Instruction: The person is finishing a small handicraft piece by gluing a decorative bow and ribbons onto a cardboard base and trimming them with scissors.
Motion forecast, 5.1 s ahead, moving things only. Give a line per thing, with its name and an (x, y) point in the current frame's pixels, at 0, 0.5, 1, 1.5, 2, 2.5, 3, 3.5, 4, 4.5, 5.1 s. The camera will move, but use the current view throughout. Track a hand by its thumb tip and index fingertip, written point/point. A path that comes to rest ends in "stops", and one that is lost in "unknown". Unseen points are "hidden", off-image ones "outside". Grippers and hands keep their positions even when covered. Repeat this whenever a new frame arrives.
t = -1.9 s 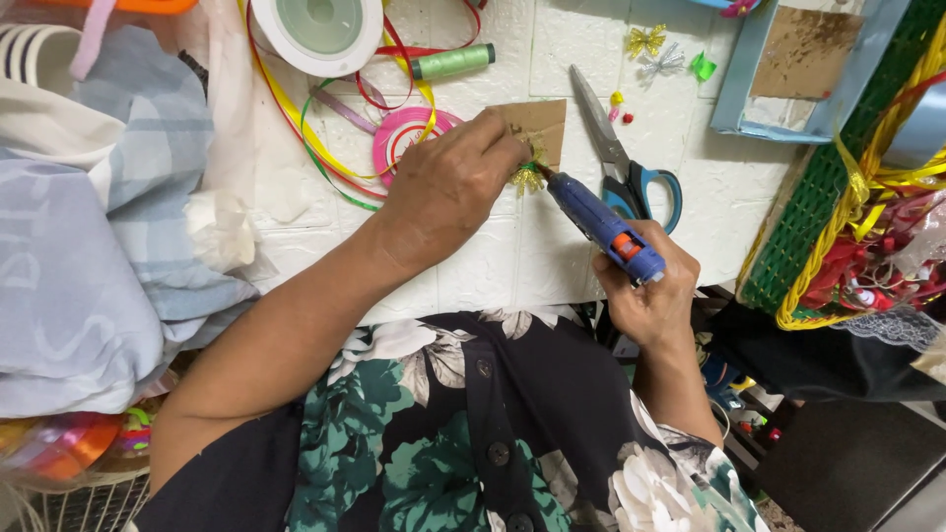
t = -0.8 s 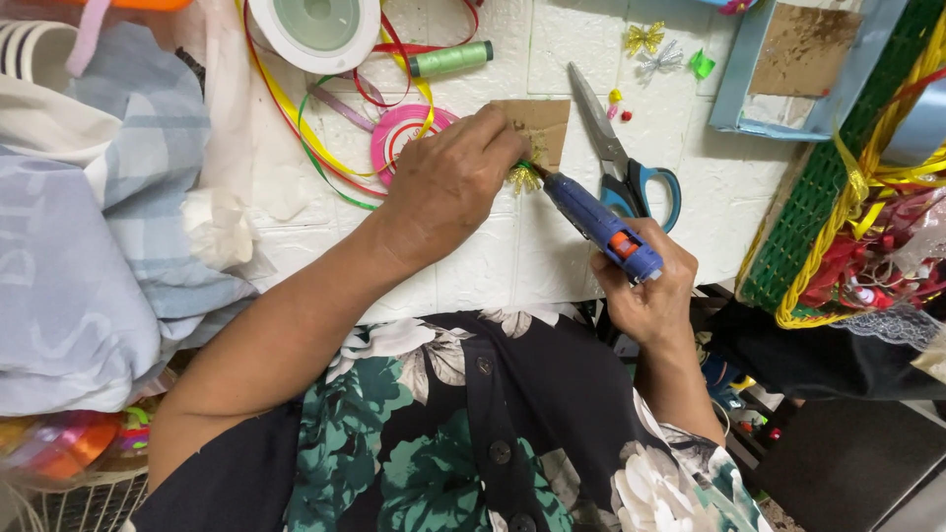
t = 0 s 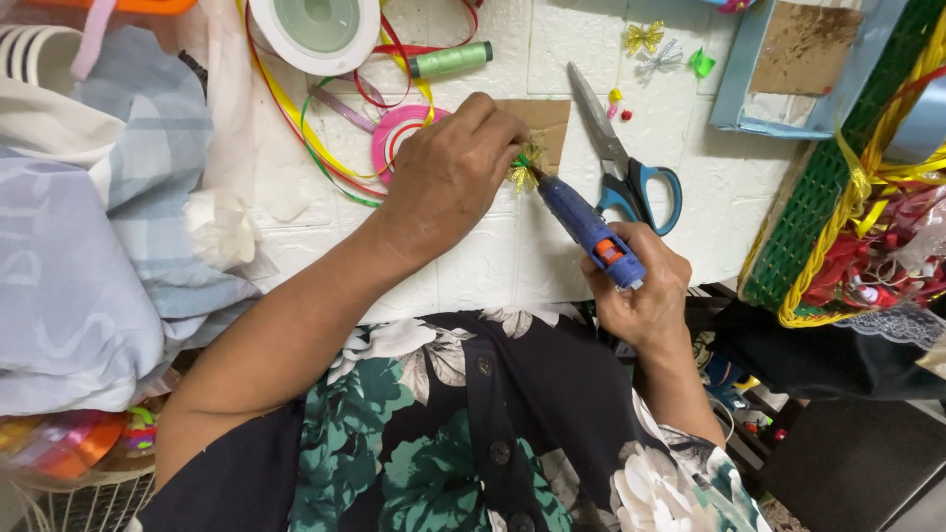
blue hot glue gun: (588, 229) (584, 231) (592, 233) (601, 231) (836, 140) (801, 107) (799, 118) stops
gold bow with green ribbon: (525, 167) (524, 163) (529, 160) (526, 165) (525, 165) (530, 162) (530, 163) (516, 165) (516, 173) (547, 161) (524, 171)
left hand: (513, 146)/(516, 136) (513, 137)/(526, 130) (512, 136)/(524, 133) (510, 139)/(519, 143) (504, 148)/(509, 145) (509, 148)/(516, 137) (508, 152)/(525, 131) (502, 145)/(527, 132) (484, 137)/(526, 125) (524, 148)/(502, 130) (506, 164)/(520, 131)
right hand: (592, 257)/(602, 240) (588, 258)/(600, 240) (594, 258)/(610, 242) (601, 256)/(613, 241) (805, 188)/(838, 180) (793, 179)/(832, 121) (602, 199)/(606, 183) (530, 164)/(524, 128) (544, 153)/(537, 144) (568, 148)/(569, 146) (542, 164)/(539, 151)

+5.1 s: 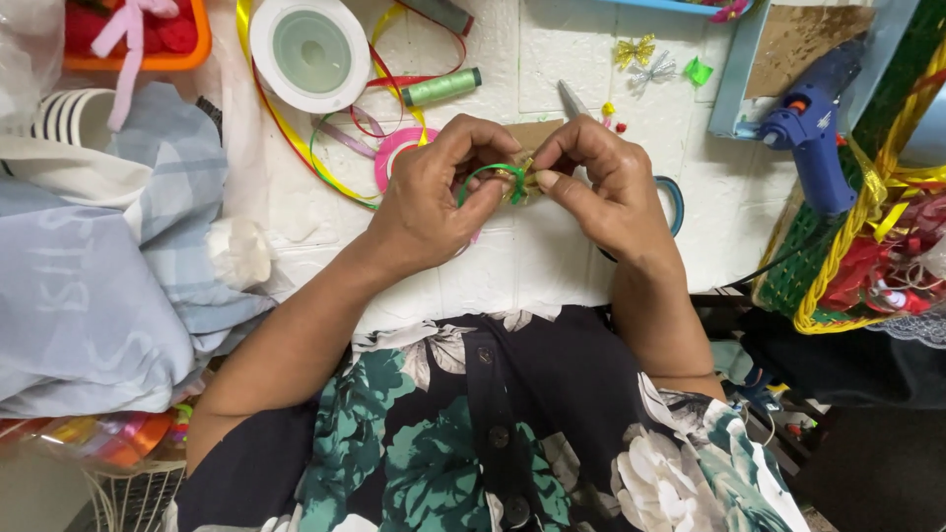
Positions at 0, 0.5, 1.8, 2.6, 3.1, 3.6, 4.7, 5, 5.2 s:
left hand: (503, 176)/(514, 145) (521, 180)/(533, 166) (509, 183)/(509, 172) (504, 165)/(500, 161) (506, 170)/(508, 142) (503, 173)/(499, 147) (521, 161)/(536, 140) stops
right hand: (541, 174)/(538, 161) (546, 177)/(547, 156) (545, 179)/(544, 159) (524, 192)/(535, 194) (529, 181)/(537, 188) (530, 185)/(536, 189) (559, 190)/(550, 183) (613, 192)/(591, 182) (631, 171)/(598, 177)

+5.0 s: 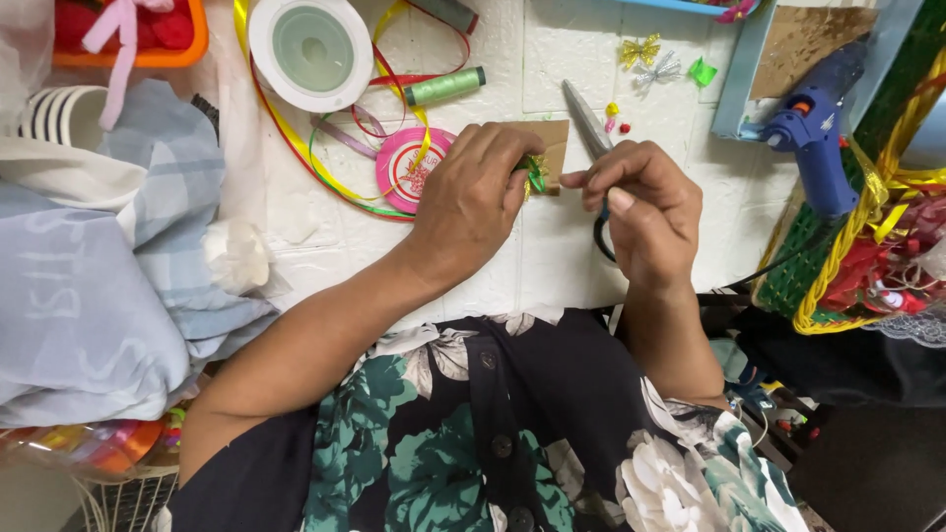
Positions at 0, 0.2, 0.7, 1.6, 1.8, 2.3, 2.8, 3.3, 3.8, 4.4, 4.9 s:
gold bow with green ribbon: (534, 174) (534, 174) (533, 171) (535, 173) (535, 173) (535, 173) (566, 182) (590, 185) (598, 192) (640, 203) (624, 190)
left hand: (520, 165)/(540, 146) (519, 166)/(541, 148) (517, 169)/(538, 145) (515, 175)/(534, 142) (521, 181)/(533, 145) (523, 176)/(532, 142) (520, 164)/(511, 137) (562, 230)/(522, 189) (517, 182)/(500, 177) (526, 192)/(526, 189) (459, 155)/(463, 152)
right hand: (615, 198)/(593, 187) (635, 177)/(601, 182) (628, 184)/(592, 196) (650, 217)/(617, 220) (627, 217)/(594, 223) (636, 231)/(611, 230) (622, 201)/(617, 204) (630, 199)/(624, 191) (630, 205)/(621, 198) (618, 238)/(657, 176) (682, 299)/(735, 190)

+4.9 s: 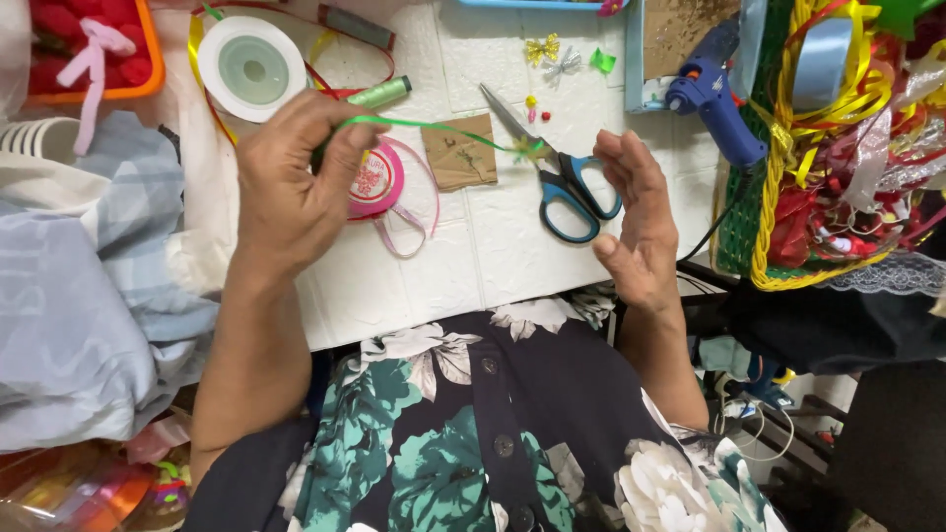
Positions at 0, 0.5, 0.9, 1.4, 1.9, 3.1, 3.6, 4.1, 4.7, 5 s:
gold bow with green ribbon: (529, 149) (444, 147) (404, 130) (399, 142) (433, 171) (458, 152) stops
left hand: (365, 123)/(377, 128) (279, 79)/(309, 90) (310, 94)/(333, 108) (328, 154)/(374, 153) (368, 189)/(417, 181) (330, 190)/(347, 137) (474, 191)/(429, 158) (446, 162)/(440, 153) (455, 168)/(438, 137) (459, 171)/(437, 130)
right hand: (601, 239)/(629, 139) (707, 205)/(699, 205) (675, 211)/(670, 207) (467, 185)/(464, 142) (440, 172)/(411, 128) (501, 137)/(490, 113) (517, 152)/(505, 137) (474, 158)/(463, 141) (466, 161)/(477, 148) (481, 140)/(482, 148)

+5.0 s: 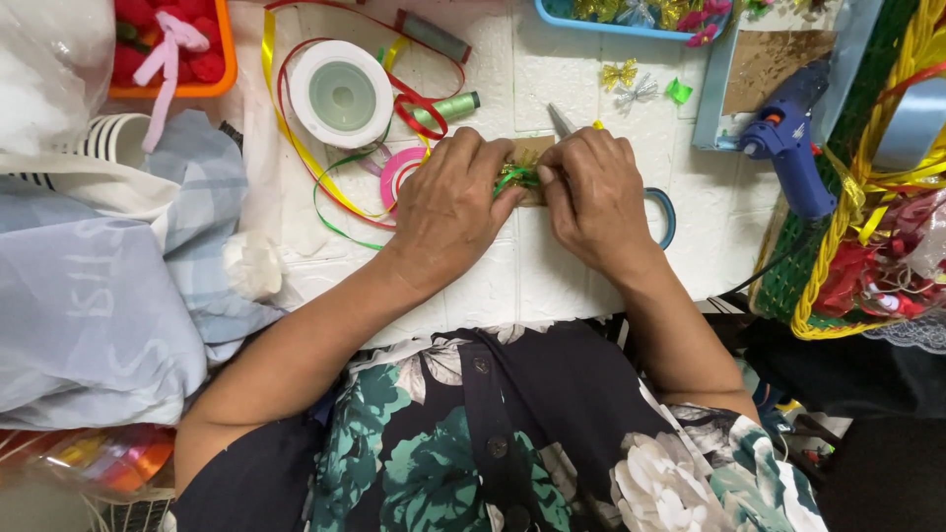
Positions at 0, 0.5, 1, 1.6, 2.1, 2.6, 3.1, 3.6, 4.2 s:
gold bow with green ribbon: (522, 171) (536, 189) (542, 197) (516, 175) stops
left hand: (521, 192)/(505, 148) (515, 201)/(521, 186) (522, 206)/(533, 192) (493, 187)/(502, 161) (500, 178)/(510, 171) (499, 157)/(505, 151) (494, 158)/(504, 153) (484, 156)/(495, 153) (492, 164)/(502, 159)
right hand: (549, 164)/(548, 171) (558, 176)/(550, 185) (554, 182)/(545, 193) (539, 158)/(545, 160) (538, 162)/(543, 157) (560, 169)/(555, 159) (529, 189)/(530, 171) (531, 181)/(531, 178) (534, 173)/(528, 169)

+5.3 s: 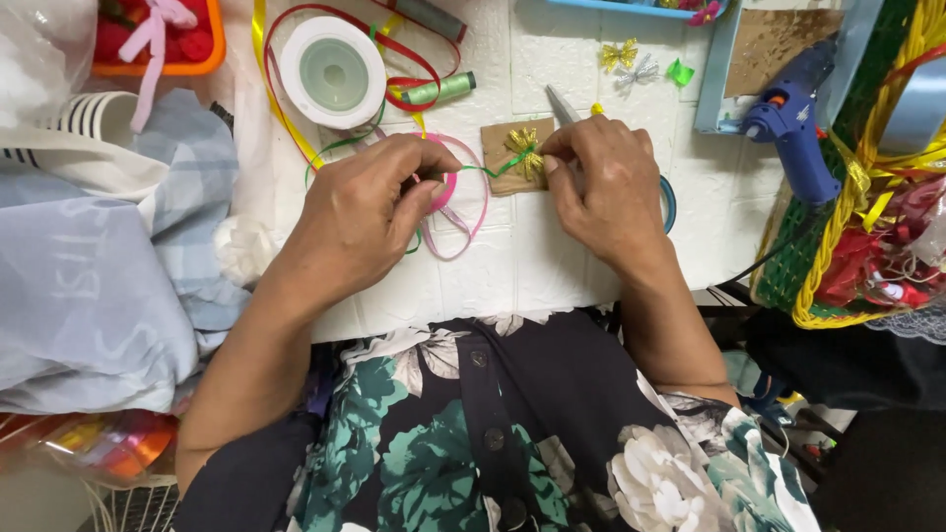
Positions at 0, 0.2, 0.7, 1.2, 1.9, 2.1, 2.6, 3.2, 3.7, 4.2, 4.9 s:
left hand: (438, 177)/(453, 167) (423, 189)/(439, 163) (440, 150)/(461, 132) (442, 117)/(440, 140) (502, 152)/(485, 148) (496, 143)/(494, 150) (509, 152)/(504, 150) (500, 172)/(505, 142) (461, 119)/(459, 119) (533, 176)/(517, 171) (517, 161)/(499, 165)
right hand: (549, 157)/(550, 155) (569, 153)/(561, 148) (558, 165)/(548, 153) (543, 171)/(539, 154) (537, 176)/(537, 156) (538, 173)/(538, 157) (532, 164)/(546, 159) (539, 158)/(541, 161) (541, 154)/(542, 154) (540, 146)/(542, 147) (537, 144)/(539, 145)

